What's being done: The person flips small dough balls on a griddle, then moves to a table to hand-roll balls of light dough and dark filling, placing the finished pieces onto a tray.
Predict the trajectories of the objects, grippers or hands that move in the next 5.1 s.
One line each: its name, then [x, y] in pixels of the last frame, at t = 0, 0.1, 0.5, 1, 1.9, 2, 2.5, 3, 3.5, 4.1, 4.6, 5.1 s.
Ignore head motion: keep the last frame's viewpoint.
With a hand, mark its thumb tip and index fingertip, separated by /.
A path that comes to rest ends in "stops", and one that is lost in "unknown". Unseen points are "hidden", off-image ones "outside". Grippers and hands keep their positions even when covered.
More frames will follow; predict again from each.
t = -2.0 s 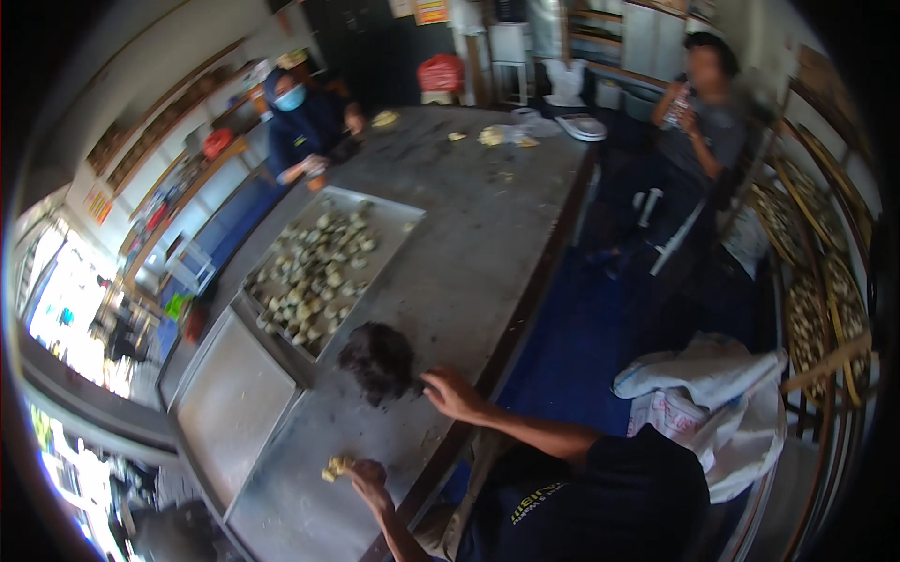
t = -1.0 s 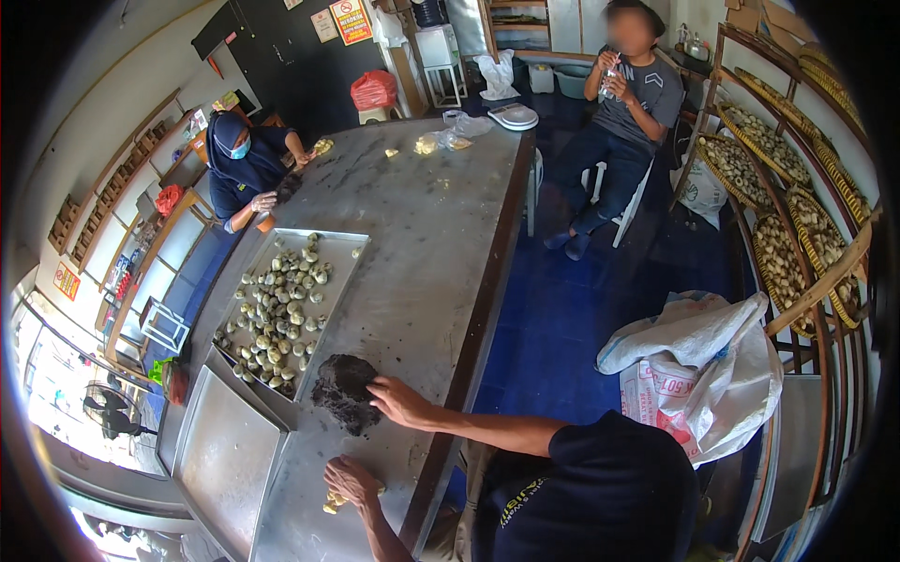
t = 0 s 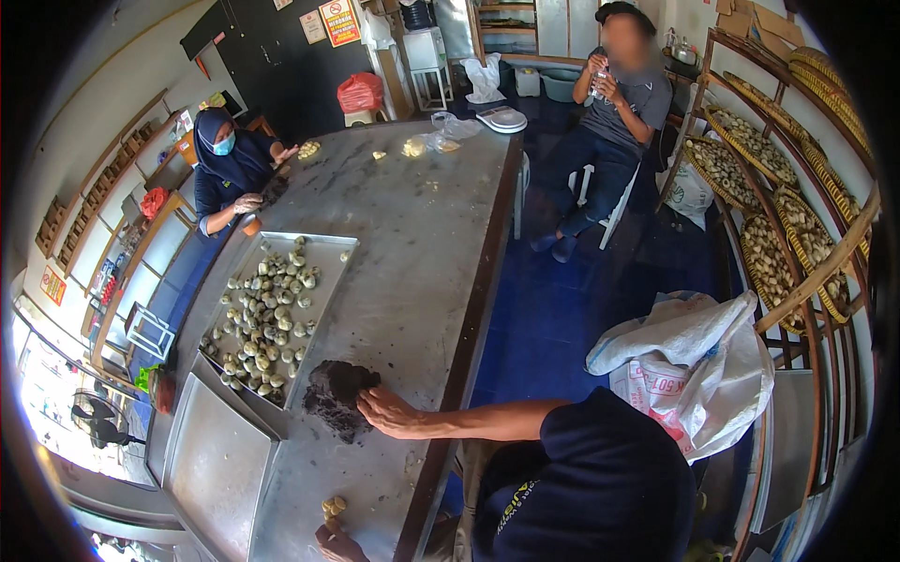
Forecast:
light dough piece: hidden hidden hidden hidden hidden hidden [373, 494] hidden hidden [360, 501] [367, 462] [361, 485]
left hand: [334, 529]/[330, 521] [326, 530]/[321, 523] [324, 525]/[320, 517] [358, 486]/[352, 491] [353, 476]/[344, 476] [363, 489]/[350, 488] [367, 495]/[359, 495] [361, 495]/[363, 491] [353, 503]/[353, 500] [350, 501]/[350, 500] [354, 462]/[368, 456] [373, 470]/[367, 474]
right hand: [374, 418]/[360, 400] [381, 424]/[369, 407] [380, 413]/[369, 403] [387, 425]/[381, 417] [387, 414]/[385, 404] [382, 415]/[376, 404] [398, 408]/[382, 389] [385, 406]/[374, 391] [391, 402]/[378, 386] [384, 408]/[387, 403] [390, 442]/[370, 433] [369, 486]/[356, 484]

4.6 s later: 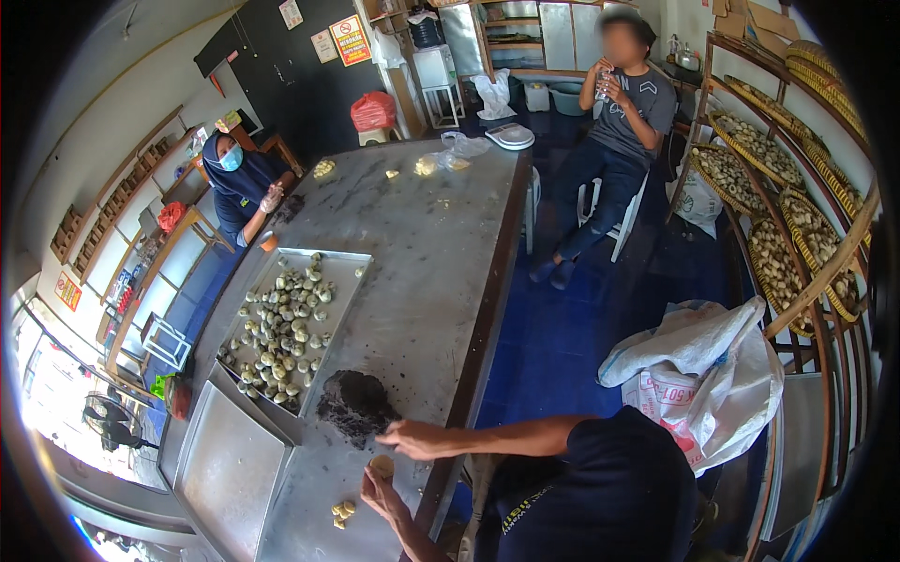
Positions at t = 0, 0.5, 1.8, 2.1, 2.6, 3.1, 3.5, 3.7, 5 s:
light dough piece: [380, 466] [373, 489] hidden [377, 491] [383, 496] hidden hidden hidden hidden
left hand: [367, 465]/[381, 461] [385, 475]/[379, 479] [359, 485]/[378, 480] [371, 486]/[378, 485] [367, 493]/[363, 493] [386, 490]/[373, 485] [288, 426]/[276, 423] [274, 406]/[258, 393] [268, 404]/[260, 395]
right hand: [403, 448]/[384, 439] [381, 490]/[368, 488] [392, 424]/[380, 412] [408, 425]/[389, 416] [403, 422]/[386, 405] [405, 425]/[390, 406] [410, 419]/[396, 399] [412, 423]/[397, 402] [412, 430]/[398, 409]

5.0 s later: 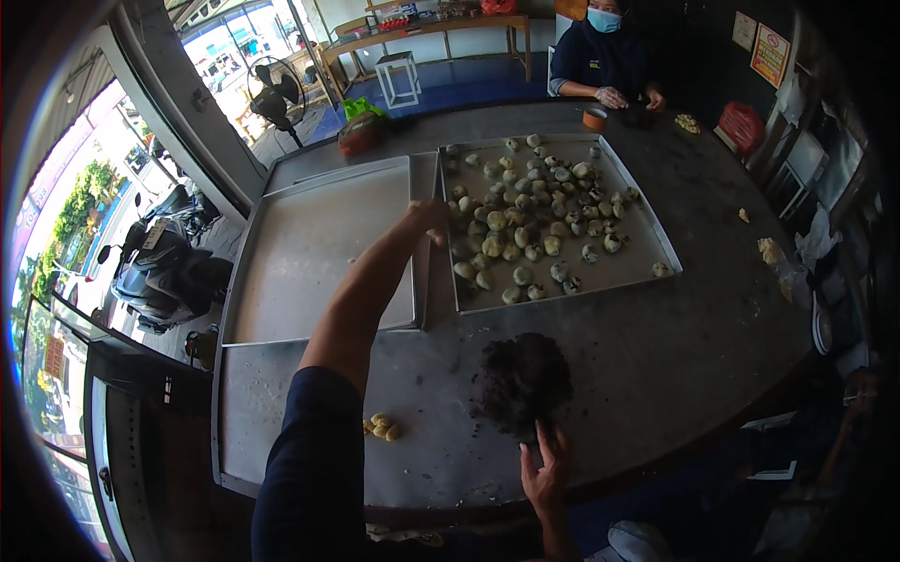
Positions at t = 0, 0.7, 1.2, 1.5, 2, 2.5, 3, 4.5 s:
light dough piece: [368, 427] [368, 427] [368, 427] [368, 427] [373, 430] [411, 439] [446, 446] [456, 445]
left hand: [441, 245]/[443, 226] [460, 228]/[452, 208] [476, 201]/[472, 191] [423, 305]/[426, 301] [368, 427]/[362, 414] [435, 452]/[426, 440] [463, 413]/[456, 398] [459, 452]/[453, 438]
right hand: [524, 448]/[541, 422] [523, 446]/[539, 420] [526, 447]/[540, 422] [520, 436]/[540, 410] [589, 409]/[599, 389] [549, 429]/[548, 407] [555, 427]/[554, 402] [456, 469]/[448, 452]

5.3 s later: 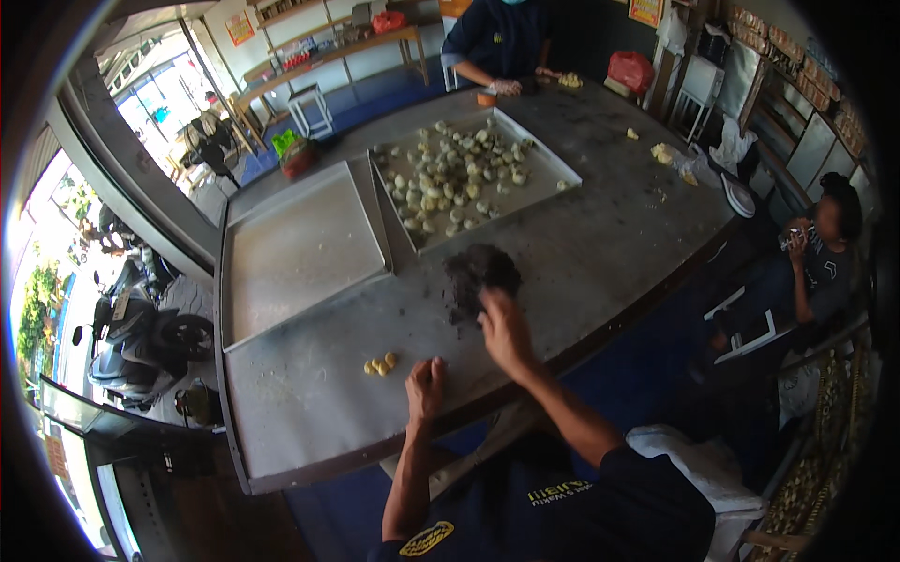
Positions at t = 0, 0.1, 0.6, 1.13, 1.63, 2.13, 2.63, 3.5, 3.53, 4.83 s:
left hand: [444, 363]/[444, 363] [439, 359]/[446, 367] [446, 371]/[446, 364] [421, 328]/[417, 325] [433, 358]/[433, 340] [376, 378]/[369, 374] [374, 352]/[369, 349] [438, 346]/[424, 334] [436, 345]/[422, 332] [453, 361]/[457, 356]
right hand: [474, 323]/[482, 295] [485, 299]/[498, 264] [502, 326]/[505, 313] [504, 338]/[505, 318] [506, 329]/[506, 314] [516, 326]/[513, 302] [508, 326]/[506, 314] [517, 324]/[517, 312] [520, 325]/[520, 312] [471, 367]/[462, 350]

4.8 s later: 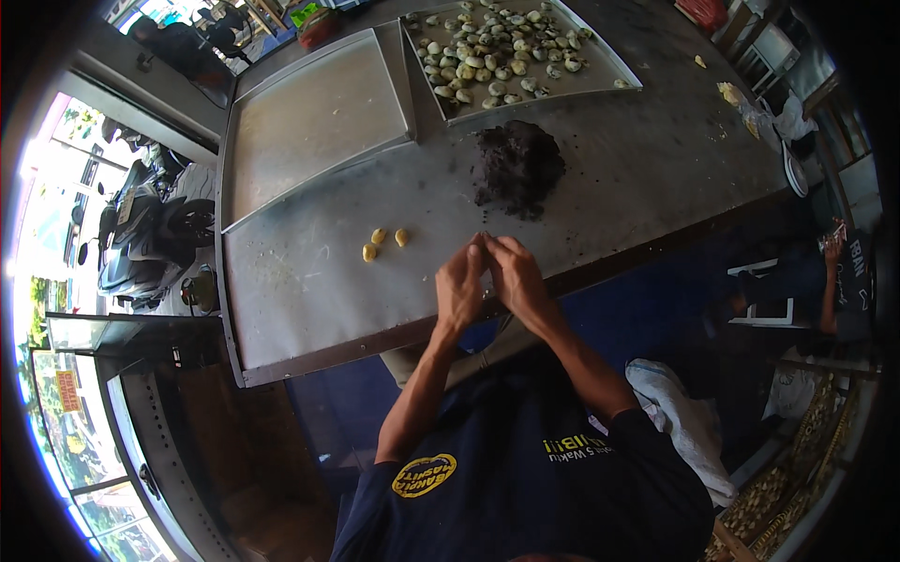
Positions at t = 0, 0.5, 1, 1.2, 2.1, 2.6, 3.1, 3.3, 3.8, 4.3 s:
light dough piece: hidden hidden [460, 257] [462, 255] hidden hidden [439, 260] [438, 223] [435, 112] hidden
left hand: [472, 247]/[477, 242] [473, 267]/[467, 257] [480, 259]/[466, 246] [485, 258]/[470, 248] [463, 247]/[470, 261] [462, 250]/[459, 242] [427, 213]/[425, 216] [436, 207]/[427, 209] [435, 197]/[427, 174] [426, 266]/[422, 259]
right hand: [492, 258]/[484, 236] [471, 272]/[463, 254] [521, 220]/[526, 201] [541, 216]/[542, 209] [509, 165]/[512, 140] [523, 205]/[526, 192] [529, 234]/[527, 209] [531, 220]/[535, 192] [533, 228]/[538, 205] [541, 225]/[541, 205]

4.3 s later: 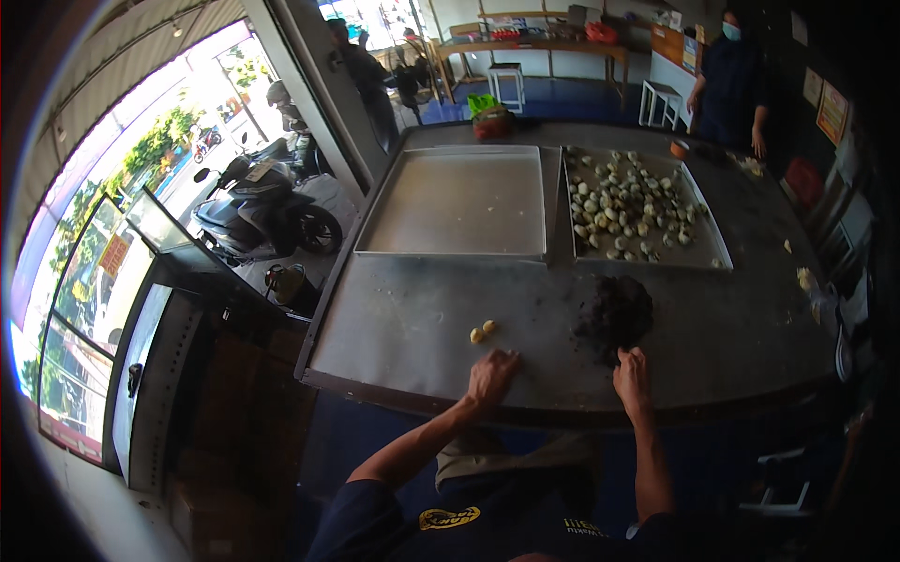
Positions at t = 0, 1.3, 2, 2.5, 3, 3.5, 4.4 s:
light dough piece: hidden hidden [556, 355] [536, 355] [518, 355] hidden hidden
left hand: [516, 366]/[514, 360] [521, 364]/[513, 357] [556, 355]/[553, 354] [540, 361]/[539, 357] [533, 357]/[533, 352] [539, 352]/[539, 342] [525, 337]/[517, 339]
right hand: [616, 369]/[622, 353] [619, 395]/[622, 375] [569, 366]/[564, 352] [534, 362]/[538, 363] [522, 365]/[535, 346] [595, 346]/[599, 341] [606, 366]/[613, 349]

